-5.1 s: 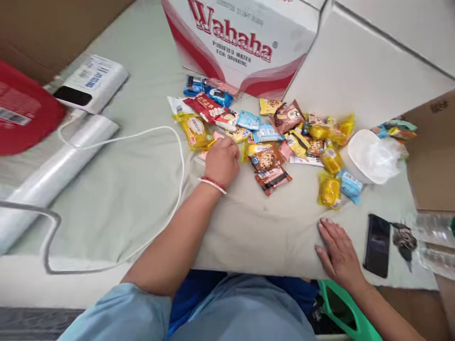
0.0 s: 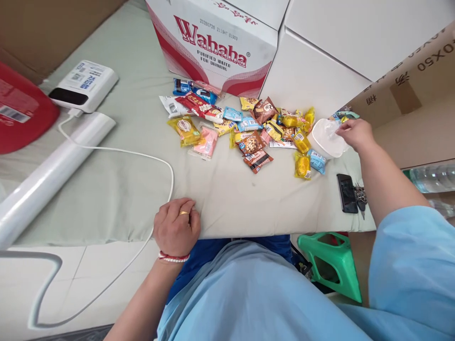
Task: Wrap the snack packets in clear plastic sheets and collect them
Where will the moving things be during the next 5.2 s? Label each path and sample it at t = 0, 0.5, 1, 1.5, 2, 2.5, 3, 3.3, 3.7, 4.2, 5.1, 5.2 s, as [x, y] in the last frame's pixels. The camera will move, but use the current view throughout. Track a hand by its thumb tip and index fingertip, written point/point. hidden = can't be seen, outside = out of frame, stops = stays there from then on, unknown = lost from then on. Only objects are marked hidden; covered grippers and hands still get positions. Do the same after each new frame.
clear plastic sheet: [331, 134] [282, 183] [253, 205] [253, 199] [252, 206] [254, 201] [241, 217] [238, 218] [241, 224] [239, 227] [247, 213] [245, 210]
left hand: [193, 207]/[197, 202] [227, 212]/[231, 207] [239, 203]/[233, 205] [241, 216]/[238, 211] [236, 202]/[237, 199] [243, 207]/[243, 210] [227, 198]/[225, 208] [225, 198]/[223, 208] [228, 204]/[224, 213] [220, 202]/[223, 210] [233, 202]/[229, 213] [227, 198]/[224, 210]
right hand: [336, 131]/[339, 130] [287, 184]/[288, 180] [273, 195]/[274, 196] [274, 201]/[272, 200] [275, 211]/[271, 212] [253, 214]/[256, 194] [267, 204]/[265, 200] [253, 204]/[251, 204] [272, 206]/[271, 205] [257, 208]/[258, 211] [273, 211]/[268, 213] [276, 210]/[271, 212]

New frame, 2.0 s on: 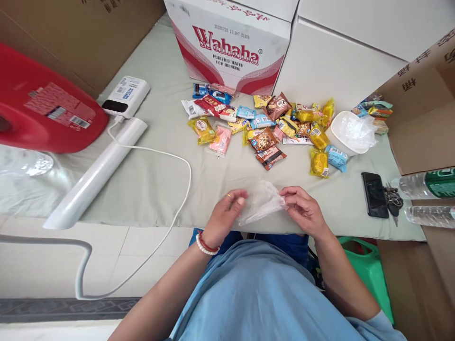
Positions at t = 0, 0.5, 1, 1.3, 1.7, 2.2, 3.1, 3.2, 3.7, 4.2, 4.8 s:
clear plastic sheet: [262, 202] [265, 197] [252, 212] [248, 213] [251, 219] [249, 222] [257, 209] [255, 205] [256, 211] [254, 206] [268, 202]
left hand: [246, 197]/[248, 194] [252, 202]/[253, 206] [238, 193]/[236, 203] [236, 192]/[234, 203] [238, 198]/[235, 207] [230, 196]/[234, 205] [243, 196]/[239, 208] [237, 192]/[235, 204] [223, 194]/[227, 194] [212, 196]/[210, 185] [257, 196]/[256, 199]
right hand: [285, 208]/[281, 209] [262, 210]/[266, 190] [277, 200]/[276, 197] [263, 200]/[262, 201] [283, 203]/[282, 203] [266, 204]/[268, 207] [283, 208]/[278, 210] [286, 207]/[282, 209] [296, 210]/[293, 212] [275, 192]/[274, 194] [284, 190]/[281, 195]

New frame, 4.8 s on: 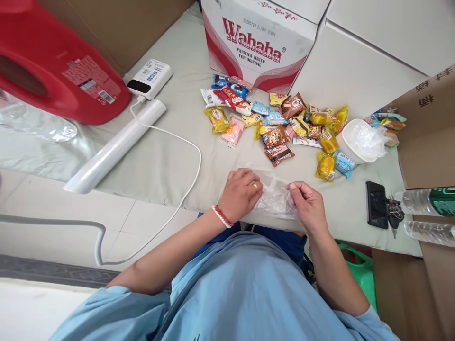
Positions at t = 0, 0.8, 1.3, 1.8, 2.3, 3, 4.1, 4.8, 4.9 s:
clear plastic sheet: [272, 196] [258, 205] [272, 208] [266, 193] [264, 201] [265, 193] [262, 191] stops
left hand: [263, 188]/[261, 192] [213, 195]/[209, 205] [242, 209]/[239, 214] [224, 209]/[219, 214] [212, 202]/[208, 211] [242, 184]/[242, 166] stops
right hand: [290, 185]/[286, 190] [296, 194]/[293, 199] [281, 190]/[282, 180] [309, 169]/[312, 171] [300, 169]/[303, 170] [291, 219]/[290, 201] [285, 137]/[282, 137] [244, 142]/[241, 130] [243, 143]/[240, 131]

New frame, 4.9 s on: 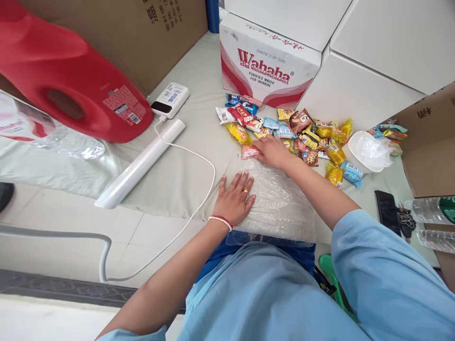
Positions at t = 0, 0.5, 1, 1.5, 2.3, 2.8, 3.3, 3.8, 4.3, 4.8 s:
pink snack packet: [250, 151] [284, 188] [279, 200] stops
pink snack packet: [251, 99] [251, 99] [251, 99] [251, 99] [251, 99] [251, 99] [251, 99] [251, 99] [251, 99] [281, 145]
brown chocolate snack packet: [301, 120] [301, 120] [301, 120] [258, 116] [263, 112] stops
brown cookie packet: [309, 156] [309, 156] [309, 156] [309, 156] [306, 165] [309, 162] stops
right hand: [256, 156]/[253, 145] [287, 194]/[282, 180] unknown

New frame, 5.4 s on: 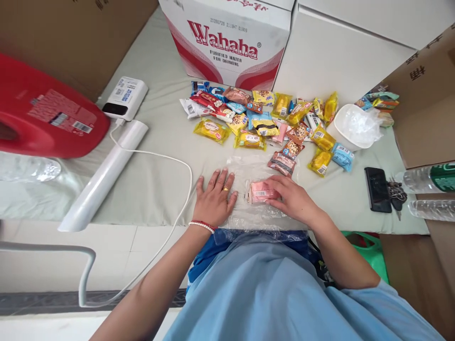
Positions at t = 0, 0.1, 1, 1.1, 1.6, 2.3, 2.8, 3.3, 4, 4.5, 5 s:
clear plastic sheet: [258, 197] [258, 197] [258, 197] [258, 197] [258, 197] [260, 185] [257, 183] [260, 183] [258, 196] [270, 194] [267, 192]
left hand: [236, 192]/[235, 173] [236, 192]/[235, 173] [236, 192]/[236, 173] [236, 192]/[236, 173] [226, 191]/[224, 171] [222, 210]/[226, 209] [216, 186]/[211, 176] [258, 194]/[259, 187] [218, 193]/[222, 186] [254, 196]/[254, 198] [265, 207]/[270, 191]
right hand: [268, 200]/[263, 183] [266, 202]/[261, 184] [264, 201]/[257, 184] [265, 200]/[256, 184] [268, 208]/[263, 181] [295, 207]/[292, 206] [290, 182]/[290, 183] [260, 164]/[261, 159] [272, 208]/[251, 203] [264, 213]/[254, 206] [289, 191]/[291, 186]

